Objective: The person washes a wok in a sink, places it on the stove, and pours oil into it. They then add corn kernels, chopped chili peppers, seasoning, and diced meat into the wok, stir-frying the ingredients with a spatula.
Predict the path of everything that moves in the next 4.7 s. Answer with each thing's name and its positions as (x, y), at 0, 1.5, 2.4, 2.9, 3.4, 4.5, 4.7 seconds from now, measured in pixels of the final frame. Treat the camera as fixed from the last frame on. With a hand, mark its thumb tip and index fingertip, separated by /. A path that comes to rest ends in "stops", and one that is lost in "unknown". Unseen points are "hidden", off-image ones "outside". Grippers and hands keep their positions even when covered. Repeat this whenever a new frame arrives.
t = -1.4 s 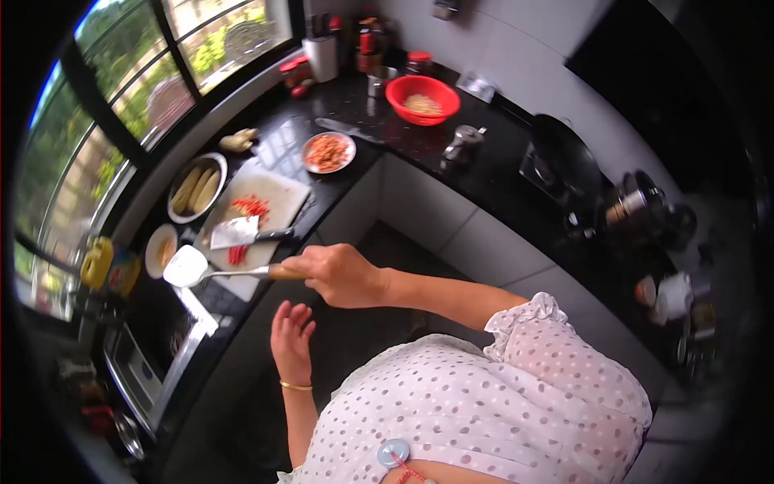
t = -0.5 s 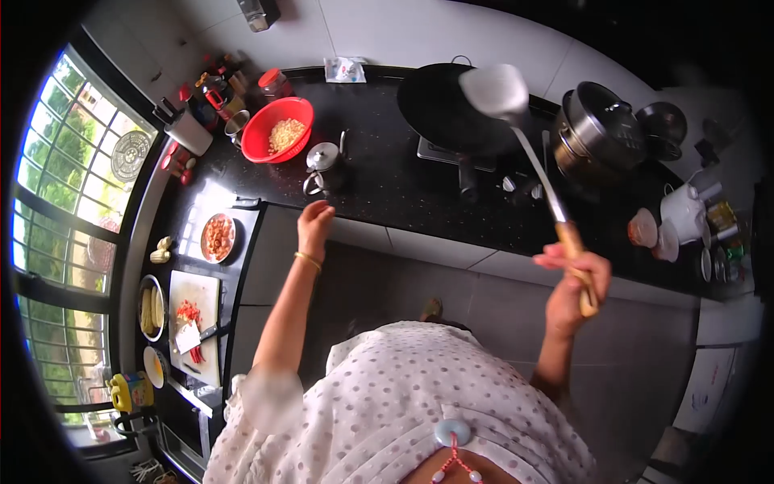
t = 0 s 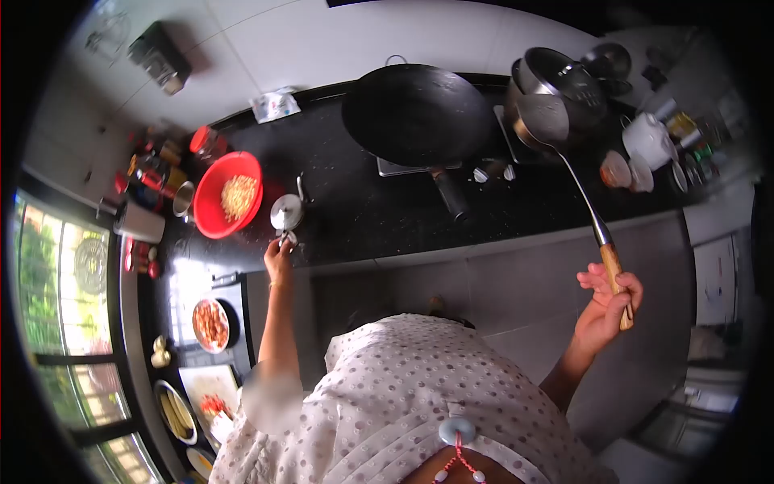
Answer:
metal spatula with wooden handle: (583, 196) (582, 171) (578, 176) (583, 186) (558, 171) (429, 79) (415, 69)
steel oil pot with spout: (288, 215) (289, 196) (290, 176) (301, 167) (299, 172) (283, 237) (288, 268)
left hand: (290, 241)/(290, 238) (273, 225)/(281, 229) (266, 196)/(273, 205) (274, 185)/(281, 194) (272, 190)/(280, 198) (269, 273)/(277, 277) (280, 312)/(289, 314)
right hand: (631, 299)/(623, 273) (643, 247)/(623, 227) (636, 258)/(617, 237) (641, 274)/(620, 250) (612, 211)/(596, 206) (472, 86)/(463, 89) (469, 69)/(458, 73)

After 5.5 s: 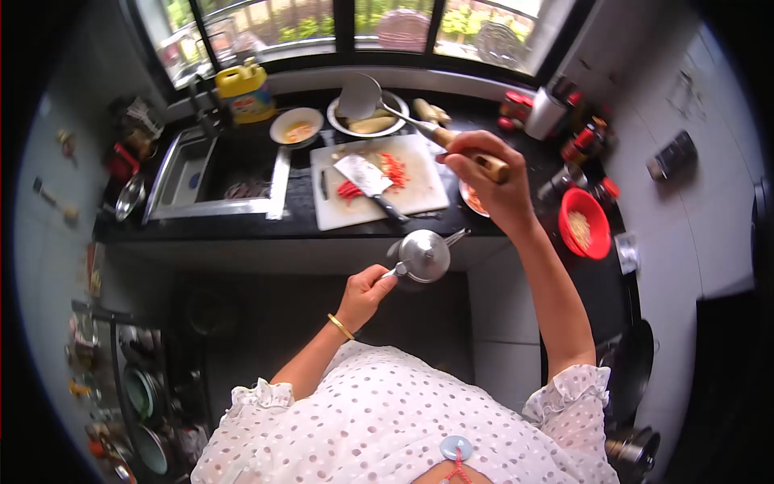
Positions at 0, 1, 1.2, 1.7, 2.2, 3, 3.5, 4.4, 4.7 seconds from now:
metal spatula with wooden handle: (414, 123) (507, 151) (650, 323) outside outside outside outside outside outside
steel oil pot with spout: (423, 257) (421, 237) (517, 273) (639, 338) (673, 373) (660, 386) (673, 360) (669, 385) (667, 404)
left hand: (395, 279)/(393, 285) (375, 254)/(374, 263) (462, 259)/(457, 267) (617, 309)/(611, 311) (672, 345)/(665, 342) (660, 382)/(658, 375) (675, 355)/(673, 346) (674, 365)/(672, 359) (672, 390)/(672, 383)
right hand: (451, 163)/(454, 154) (552, 191)/(540, 184) (649, 379)/(643, 366) outside outside outside outside outside outside

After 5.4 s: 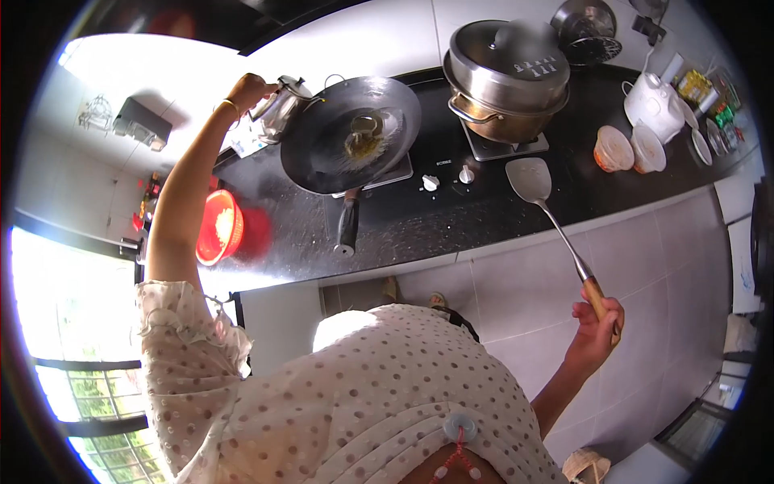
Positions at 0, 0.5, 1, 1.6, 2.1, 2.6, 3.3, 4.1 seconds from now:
metal spatula with wooden handle: (566, 242) (519, 217) (505, 220) (477, 228) (401, 232) (387, 257) (299, 180) (203, 359)
steel oil pot with spout: (279, 110) (242, 179) (248, 187) (255, 173) (241, 172) (253, 165) stops
left hand: (279, 87)/(268, 98) (229, 161)/(223, 174) (236, 167)/(227, 181) (225, 171)/(227, 184) (220, 192)/(225, 198) (249, 177)/(255, 178) (278, 255)/(274, 250) (271, 396)/(270, 393)
right hand: (618, 314)/(607, 301) (596, 275)/(580, 264) (584, 275)/(568, 267) (546, 306)/(533, 289) (438, 339)/(434, 314) (386, 391)/(398, 358) (327, 270)/(330, 227) (214, 366)/(224, 353)

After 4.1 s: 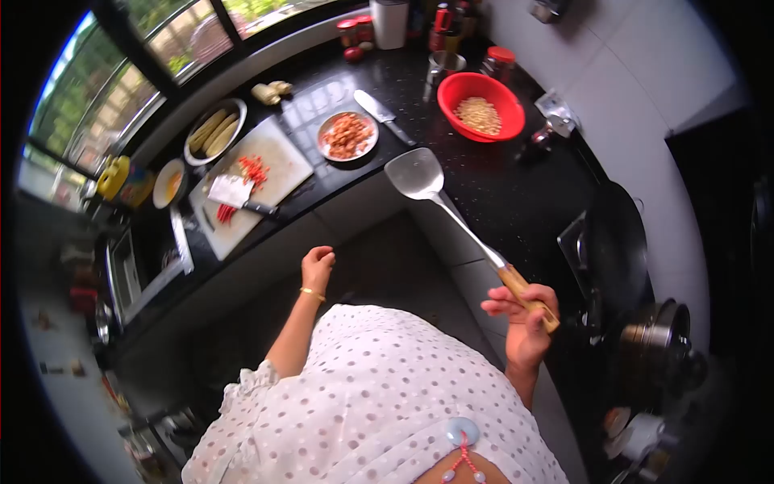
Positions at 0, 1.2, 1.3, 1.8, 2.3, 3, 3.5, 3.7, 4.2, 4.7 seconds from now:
metal spatula with wooden handle: (472, 236) (590, 299) (597, 300) (614, 291) (638, 374) (620, 403) (623, 406) (614, 396) (629, 328) (621, 293)
red plastic colander: (480, 108) (484, 107) (483, 108) (493, 68) (479, 110) (484, 158) (485, 155) (489, 156) (480, 155) (468, 158)
left hand: (333, 255)/(333, 250) (475, 121)/(474, 137) (476, 121)/(476, 130) (469, 84)/(472, 84) (449, 122)/(451, 124) (459, 173)/(463, 174) (465, 166)/(468, 170) (469, 168)/(471, 172) (457, 169)/(461, 163) (444, 182)/(448, 181)
right hand: (546, 315)/(525, 290) (578, 407)/(578, 382) (580, 402)/(581, 378) (590, 393)/(595, 366) (599, 433)/(604, 421) (601, 446)/(603, 436) (589, 458)/(593, 433) (582, 438)/(587, 422) (595, 383)/(617, 371) (613, 331)/(620, 317)

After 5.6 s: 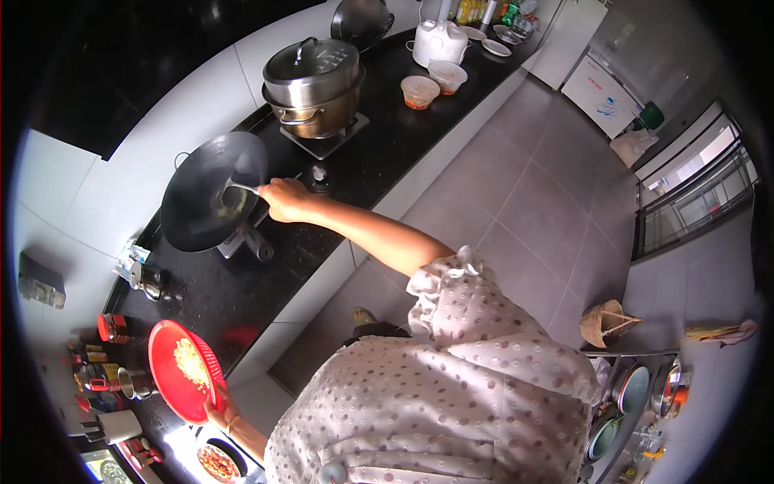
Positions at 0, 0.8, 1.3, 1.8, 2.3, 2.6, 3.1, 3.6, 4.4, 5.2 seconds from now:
metal spatula with wooden handle: (248, 188) (243, 196) (243, 196) (243, 196) (243, 196) (243, 196) (252, 194) (267, 194) (286, 166) (286, 163)
red plastic colander: (186, 371) hidden hidden hidden (232, 352) (205, 346) (194, 353) (155, 334) (174, 200) (192, 147)
right hand: (276, 202)/(268, 198) (398, 113)/(398, 115) (429, 94)/(432, 97) (433, 95)/(440, 95) (419, 116)/(417, 120) (329, 168)/(326, 182) (276, 189)/(275, 204) (302, 211)/(312, 213) (327, 182)/(328, 183) (330, 177)/(333, 176)

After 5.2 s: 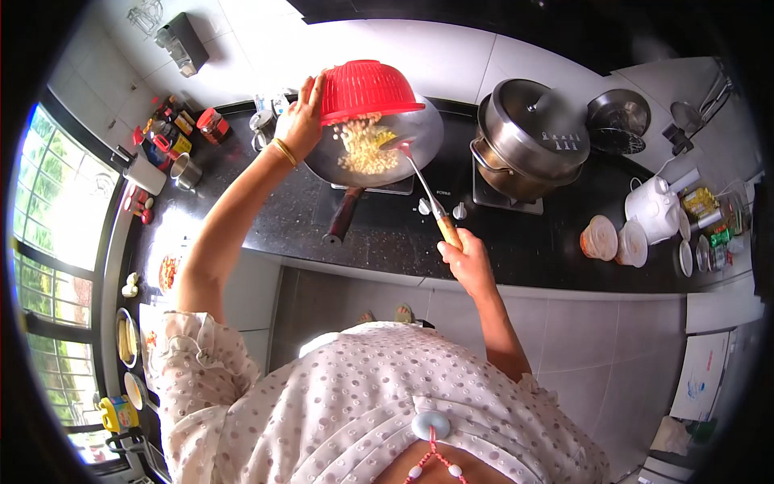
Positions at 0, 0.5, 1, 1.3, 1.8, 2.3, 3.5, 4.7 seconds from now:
metal spatula with wooden handle: (427, 190) (410, 184) (405, 191) (405, 191) (405, 191) (381, 179) (346, 138) (372, 139)
red plastic colander: (366, 93) (357, 80) (354, 76) (342, 79) (316, 89) (239, 131) (207, 192) (207, 192)
left hand: (314, 118)/(321, 74) (301, 111)/(303, 68) (304, 109)/(301, 70) (304, 111)/(296, 73) (275, 121)/(263, 98) (234, 177)/(235, 172) (198, 227)/(212, 235) (235, 331)/(241, 330)
right hand: (444, 244)/(448, 244) (427, 217)/(429, 208) (397, 125)/(420, 61) (394, 98)/(385, 42) (418, 127)/(391, 84) (431, 215)/(421, 213) (386, 110)/(405, 117) (404, 93)/(424, 97)

